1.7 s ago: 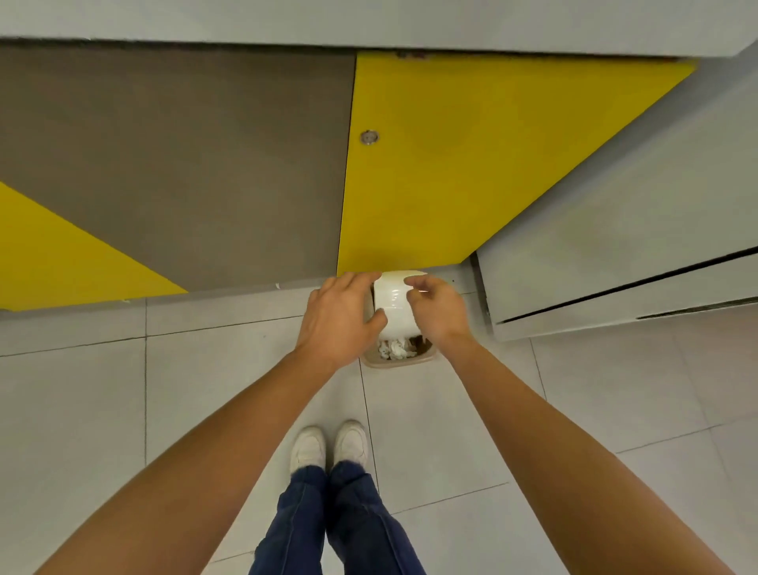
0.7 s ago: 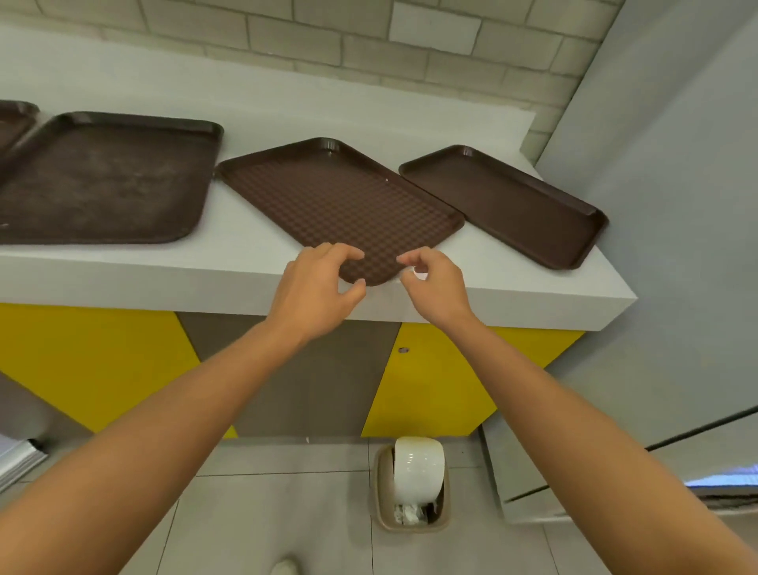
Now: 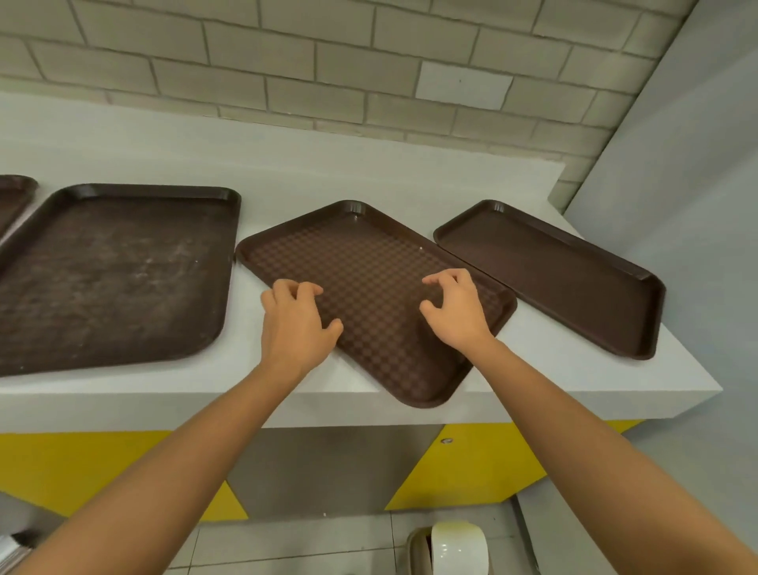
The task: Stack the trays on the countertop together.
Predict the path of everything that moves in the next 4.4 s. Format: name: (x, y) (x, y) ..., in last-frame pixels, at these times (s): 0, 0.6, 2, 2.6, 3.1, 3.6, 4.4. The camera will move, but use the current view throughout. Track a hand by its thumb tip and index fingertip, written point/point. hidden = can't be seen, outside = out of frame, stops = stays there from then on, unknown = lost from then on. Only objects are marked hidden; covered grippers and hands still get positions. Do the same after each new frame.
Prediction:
brown checkered tray: (377, 296) (380, 302) (359, 301) (276, 269) (160, 264) (133, 280) (125, 285)
left hand: (339, 314)/(317, 285) (321, 304)/(288, 259) (260, 263)/(271, 261) (171, 232)/(168, 220) (41, 223)/(32, 212) (13, 239)/(2, 237) (1, 246)/outside
right hand: (422, 300)/(423, 280) (453, 280)/(463, 259) (434, 264)/(442, 261) (369, 246)/(372, 250) (257, 238)/(261, 244) (230, 239)/(246, 251) (221, 247)/(241, 252)

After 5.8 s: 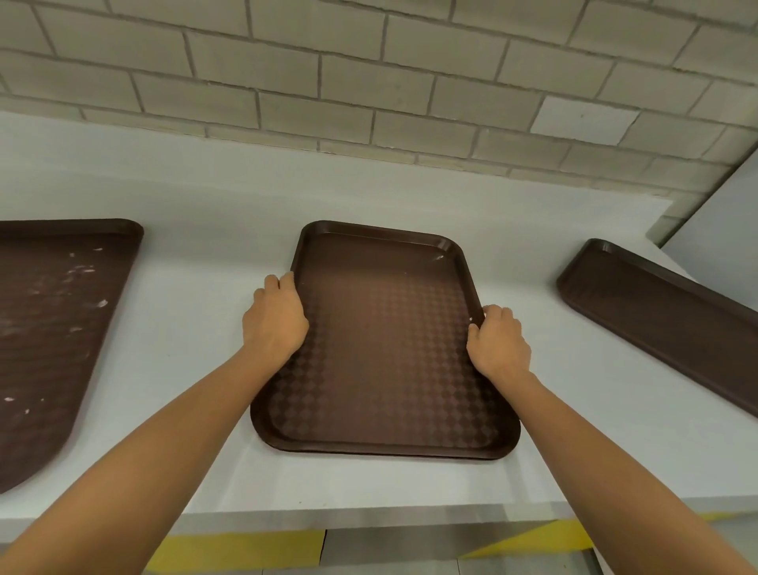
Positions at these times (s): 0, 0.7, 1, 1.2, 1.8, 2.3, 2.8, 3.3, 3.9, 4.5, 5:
brown checkered tray: (385, 338) (404, 333) (404, 333) (404, 333) (404, 333) (404, 333) (404, 333) (404, 333) (404, 333) hidden hidden
brown tray with white crumbs: (50, 332) (50, 332) outside outside outside (166, 292) (335, 294) (376, 310) (382, 324) (384, 328) (385, 330)
left hand: (293, 302)/(288, 273) (164, 279)/(158, 260) (128, 300)/(110, 279) (118, 300)/(103, 280) (136, 278)/(135, 258) (209, 267)/(202, 245) (280, 281)/(264, 255) (285, 300)/(273, 262) (295, 304)/(281, 285) (303, 317)/(287, 292) (327, 300)/(320, 255)
right hand: (474, 317)/(484, 311) (186, 332)/(195, 316) (112, 353)/(133, 353) (96, 356)/(118, 359) (153, 324)/(165, 307) (291, 279)/(296, 257) (435, 290)/(436, 274) (476, 309)/(476, 305) (481, 315)/(492, 333) (480, 317)/(491, 310) (480, 312)/(496, 305)

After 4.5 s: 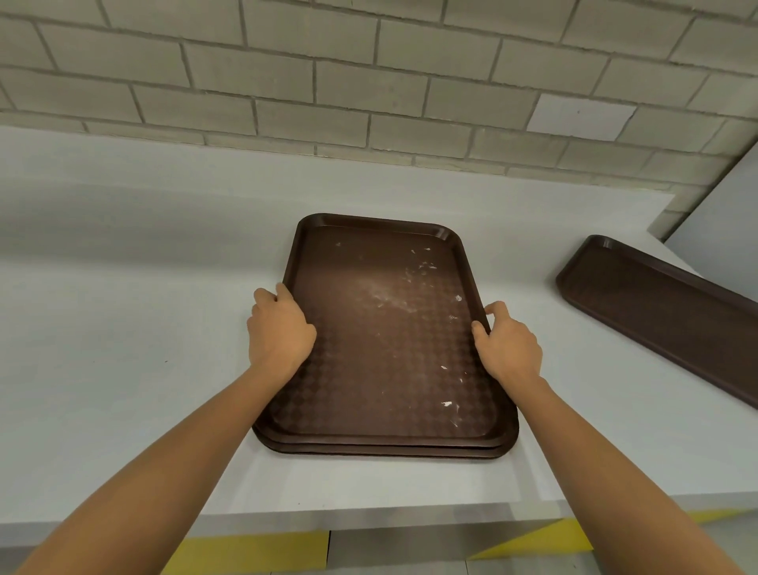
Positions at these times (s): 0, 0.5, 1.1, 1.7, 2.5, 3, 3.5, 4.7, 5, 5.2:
clean brown tray: (666, 313) (666, 313) (666, 313) outside outside (749, 343) (563, 331) (397, 334) (394, 333) (389, 335)
left hand: (301, 320)/(285, 296) (325, 303)/(316, 258) (424, 290)/(421, 257) (517, 297)/(510, 268) (626, 357)/(610, 337) (564, 314)/(569, 302) (430, 301)/(451, 298) (289, 291)/(277, 282) (288, 291)/(276, 280) (286, 291)/(281, 286)
right hand: (477, 316)/(489, 309) (477, 312)/(494, 304) (565, 317)/(581, 301) (657, 345)/(642, 329) (563, 308)/(558, 300) (591, 276)/(596, 274) (563, 294)/(584, 288) (477, 294)/(479, 282) (475, 293)/(477, 285) (474, 296)/(476, 289)

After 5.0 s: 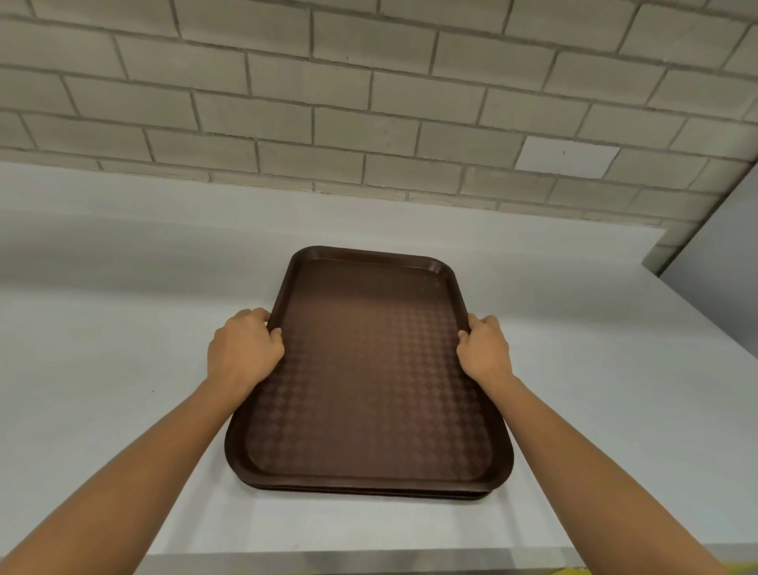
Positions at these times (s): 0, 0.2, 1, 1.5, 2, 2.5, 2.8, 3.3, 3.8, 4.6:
clean brown tray: (371, 368) (367, 369) (368, 368) (369, 366) (367, 363) (374, 367) (412, 374) (531, 388) (593, 367) (673, 359)
left hand: (277, 322)/(267, 312) (275, 322)/(271, 317) (278, 331)/(276, 329) (277, 322)/(271, 334) (279, 327)/(268, 328) (283, 324)/(279, 339) (316, 330)/(311, 344) (409, 345)/(400, 358) (472, 329)/(461, 344) (550, 327)/(534, 337)
right hand: (462, 326)/(465, 317) (462, 329)/(465, 322) (459, 337)/(469, 333) (463, 332)/(473, 347) (461, 336)/(475, 342) (469, 343)/(479, 351) (506, 353)/(509, 360) (596, 360)/(593, 367) (643, 353)/(637, 358) (708, 353)/(700, 350)

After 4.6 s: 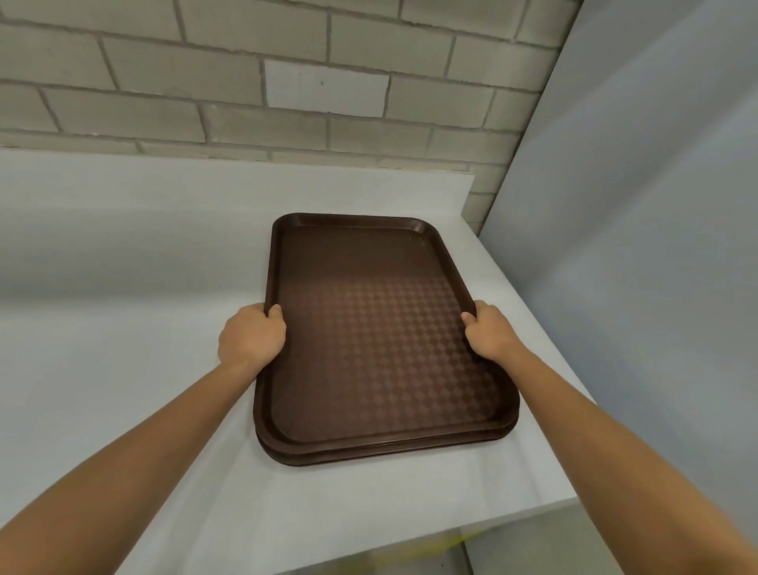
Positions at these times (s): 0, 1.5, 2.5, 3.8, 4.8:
clean brown tray: (374, 330) (435, 293) stops
left hand: (273, 302)/(271, 315) (354, 281)/(344, 290) (351, 284)/(343, 294) (357, 292)/(346, 297) (370, 291)/(341, 282)
right hand: (463, 310)/(467, 306) (509, 284)/(513, 274) (509, 284)/(514, 289) (519, 293)/(522, 295) (512, 298)/(524, 277)

